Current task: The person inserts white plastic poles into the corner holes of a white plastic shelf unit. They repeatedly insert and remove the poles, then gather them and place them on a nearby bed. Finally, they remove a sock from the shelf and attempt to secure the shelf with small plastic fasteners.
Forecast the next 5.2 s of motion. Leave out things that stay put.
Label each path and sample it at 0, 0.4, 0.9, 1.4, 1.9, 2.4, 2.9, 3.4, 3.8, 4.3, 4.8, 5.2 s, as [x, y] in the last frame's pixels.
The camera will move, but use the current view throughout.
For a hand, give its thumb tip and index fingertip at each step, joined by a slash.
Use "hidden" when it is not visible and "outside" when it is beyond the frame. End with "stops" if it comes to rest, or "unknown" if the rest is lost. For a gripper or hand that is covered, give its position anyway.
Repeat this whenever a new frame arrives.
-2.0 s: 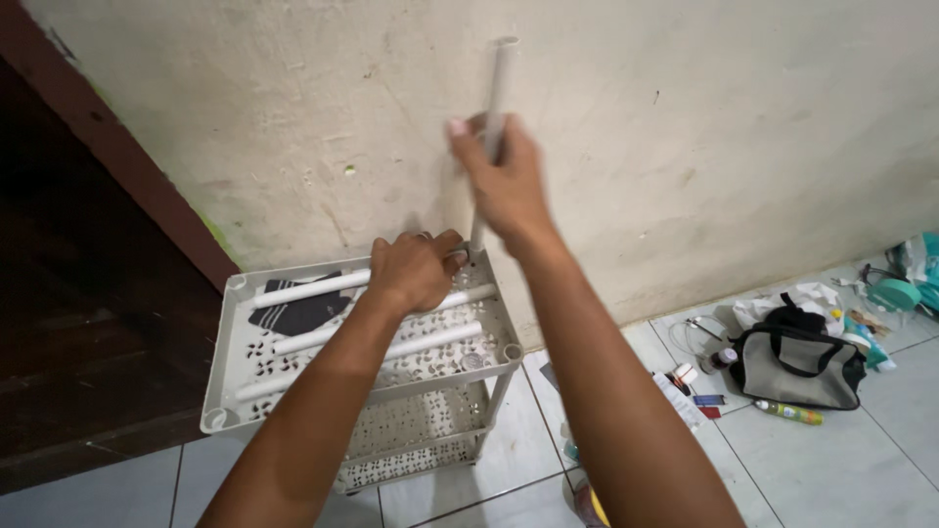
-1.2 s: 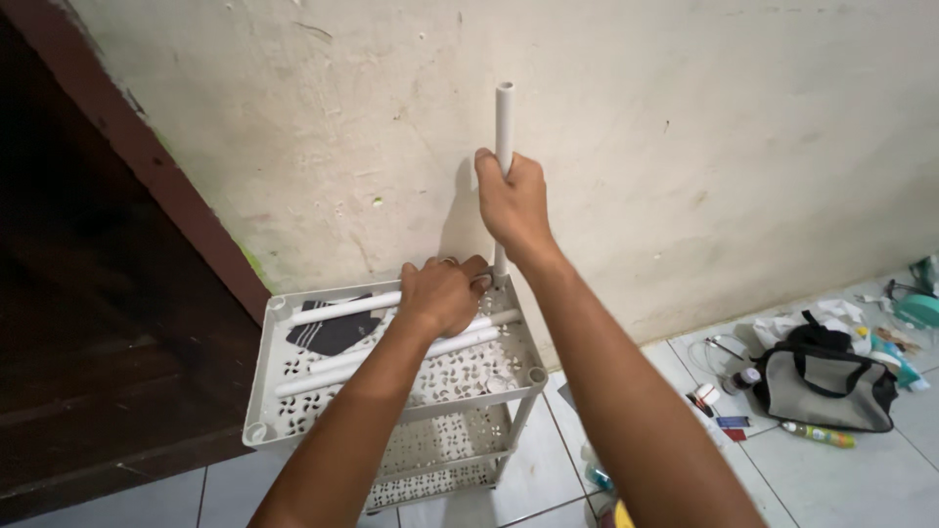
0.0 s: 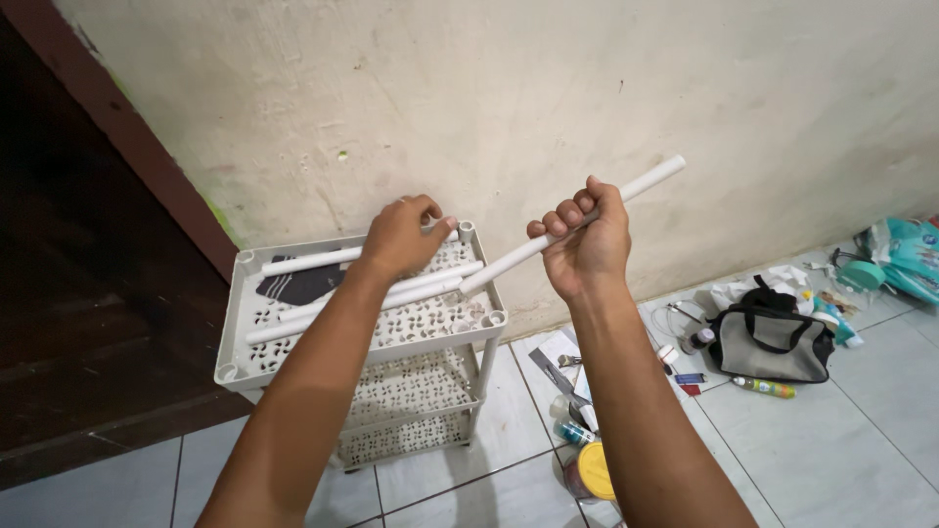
white plastic pole: [572, 226] [568, 237] [541, 245] [508, 261] [501, 267] [491, 266] [486, 254] hidden hidden hidden hidden hidden
bunch of white plastic poles: [335, 305] [335, 305] [364, 277] [356, 273] [358, 276] [357, 268] [445, 250] [531, 291] [569, 311] [556, 275] [593, 266] [839, 203]
left hand: [451, 224]/[437, 220] [434, 203]/[426, 189] [374, 308]/[356, 241] [364, 303]/[361, 261] [369, 296]/[362, 265] [366, 283]/[361, 279] [450, 269]/[454, 257] [523, 296]/[531, 292] [564, 326]/[560, 304] [560, 293]/[567, 284] [606, 296]/[609, 282] [814, 256]/[791, 247]
right hand: [594, 179]/[594, 210] [596, 191]/[583, 219] [574, 204]/[549, 220] [540, 217]/[516, 233] [543, 230]/[510, 240] [535, 229]/[499, 235] [510, 216]/[464, 206] [569, 230]/[527, 238] [609, 246]/[557, 249] [539, 362]/[561, 310] [572, 371]/[574, 365] [770, 385]/[747, 400]

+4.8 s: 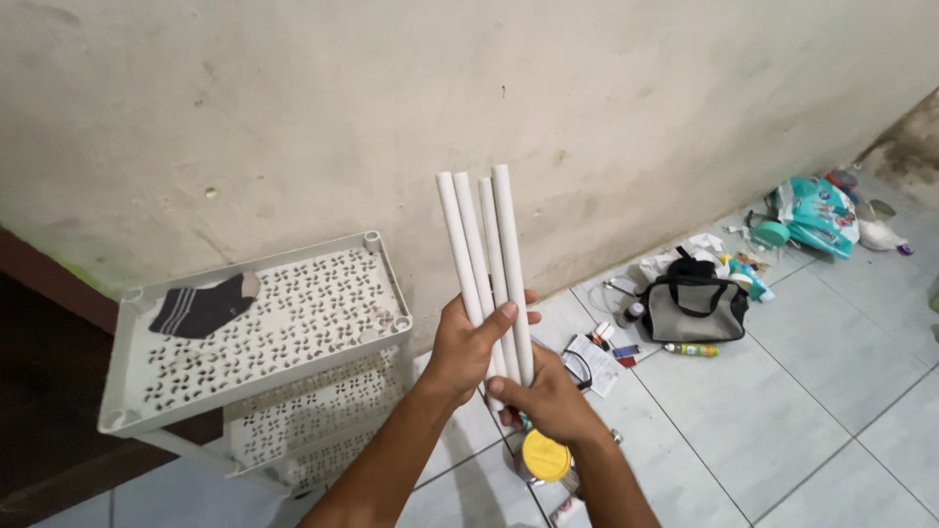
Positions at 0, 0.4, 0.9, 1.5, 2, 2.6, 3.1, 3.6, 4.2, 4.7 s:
bunch of white plastic poles: [487, 287] [584, 281] [920, 325] outside hidden hidden hidden outside outside outside
left hand: [514, 307]/[520, 291] [656, 276]/[649, 261] outside unknown
right hand: [490, 381]/[495, 372] [626, 397]/[617, 408] unknown

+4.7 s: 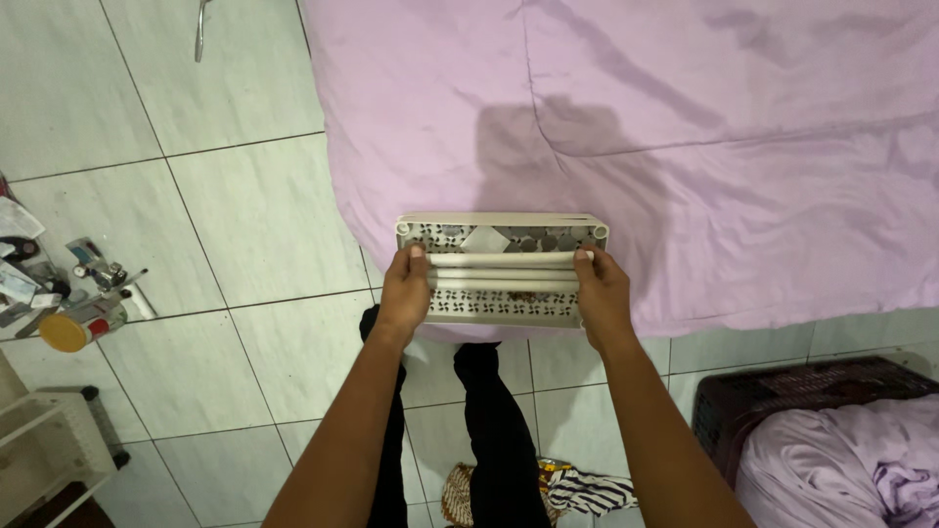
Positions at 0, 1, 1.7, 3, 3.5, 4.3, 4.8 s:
left hand: [418, 249]/[429, 250] [439, 312]/[427, 279] [413, 387]/[389, 345] outside outside outside outside
right hand: [581, 252]/[576, 245] [519, 302]/[519, 277] [493, 346]/[494, 306] outside unknown

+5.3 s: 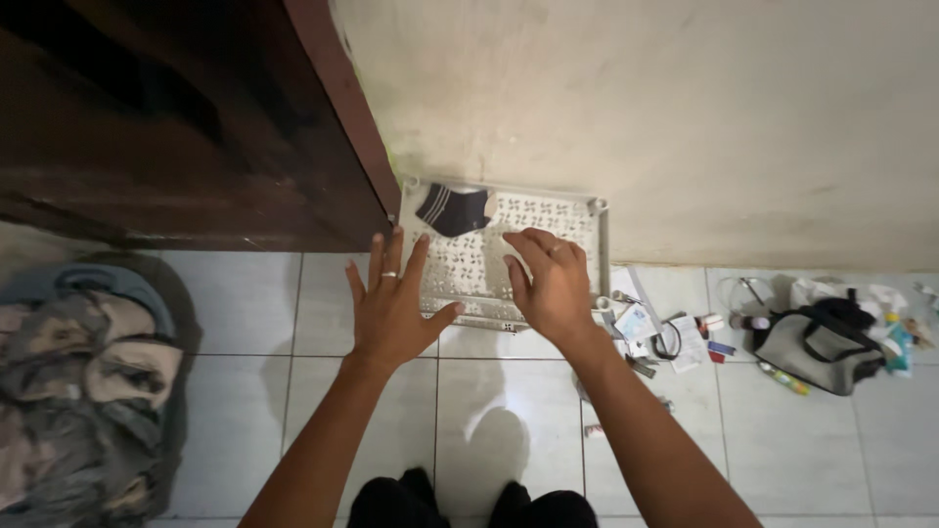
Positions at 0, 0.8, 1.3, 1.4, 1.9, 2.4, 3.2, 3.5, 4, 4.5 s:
dark sock with white stripes: [455, 210] [470, 232] [474, 236] [483, 237] [623, 193] [731, 272] [625, 324] stops
left hand: [461, 307]/[422, 236] [500, 311]/[459, 249] [502, 308]/[463, 247] [501, 306]/[463, 247] [501, 304]/[464, 245] [504, 294]/[476, 250] [451, 286]/[423, 263] [436, 291]/[425, 268] [421, 295]/[437, 299] [411, 296]/[435, 297]
right hand: [510, 260]/[509, 235] [484, 259]/[483, 253] [495, 252]/[494, 250] [505, 251]/[503, 245] [655, 224]/[651, 221] [755, 292]/[760, 292] [438, 319]/[443, 272] [441, 304]/[446, 266] stops

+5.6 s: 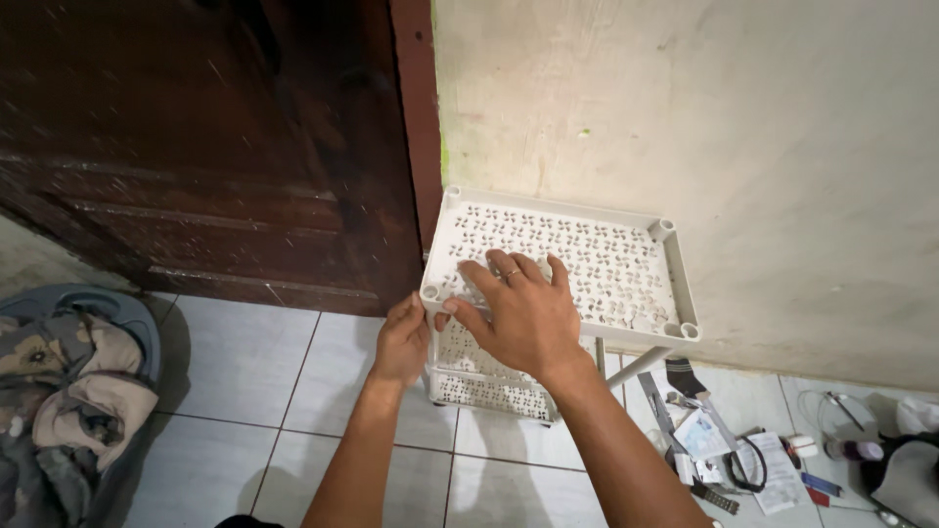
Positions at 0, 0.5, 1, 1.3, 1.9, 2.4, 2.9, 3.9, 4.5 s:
left hand: [415, 296]/[444, 296] [426, 295]/[454, 289] [425, 298]/[451, 309] [425, 296]/[447, 309] [433, 313]/[437, 320] [428, 322]/[430, 314] [730, 349]/[741, 324] [682, 349]/[689, 338] [676, 339]/[697, 331]
right hand: [452, 308]/[469, 267] [440, 307]/[436, 245] [448, 313]/[434, 272] [440, 320]/[427, 280] [445, 323]/[437, 290] [446, 327]/[463, 271] [698, 346]/[678, 322] [676, 349]/[656, 334] [666, 333]/[646, 331]

